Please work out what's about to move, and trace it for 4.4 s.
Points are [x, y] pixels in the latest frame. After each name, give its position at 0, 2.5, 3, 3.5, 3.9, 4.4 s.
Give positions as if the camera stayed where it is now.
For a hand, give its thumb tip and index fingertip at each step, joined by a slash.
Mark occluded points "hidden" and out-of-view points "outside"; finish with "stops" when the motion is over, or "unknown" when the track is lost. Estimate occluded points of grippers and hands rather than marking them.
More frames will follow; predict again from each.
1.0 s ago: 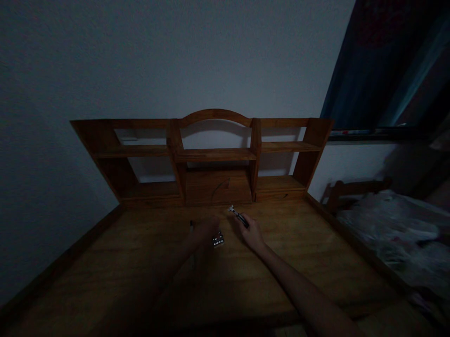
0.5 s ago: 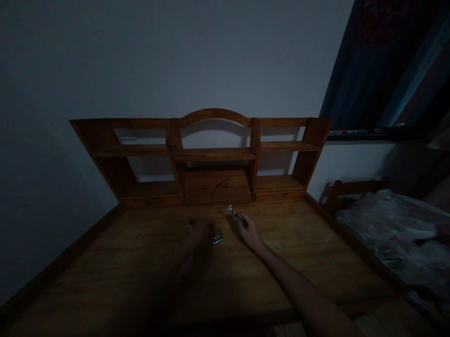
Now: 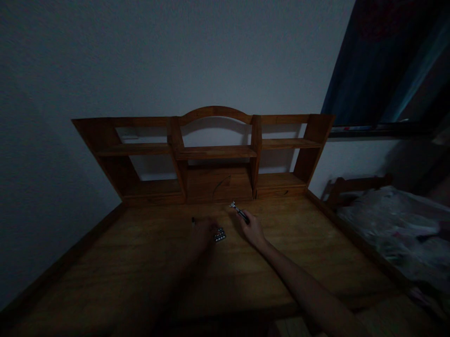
right hand: [240, 216]/[238, 218] [233, 218]/[233, 224] [233, 220]/[239, 228] [233, 219]/[236, 225] stops

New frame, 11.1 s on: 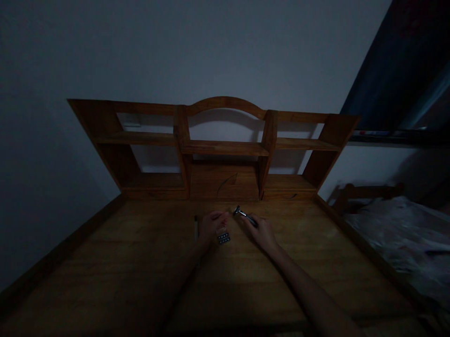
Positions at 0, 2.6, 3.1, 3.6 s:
razor with black and silver handle: [245, 216] [252, 212] [250, 214] [304, 218]
pill blister pack: [224, 238] [223, 239] [219, 239] [283, 238]
left hand: [228, 213]/[227, 217] [226, 243]/[227, 225] [221, 243]/[221, 225] [285, 244]/[285, 224]
right hand: [245, 219]/[244, 220] [255, 215]/[254, 212] [250, 219]/[249, 217] [303, 220]/[299, 222]

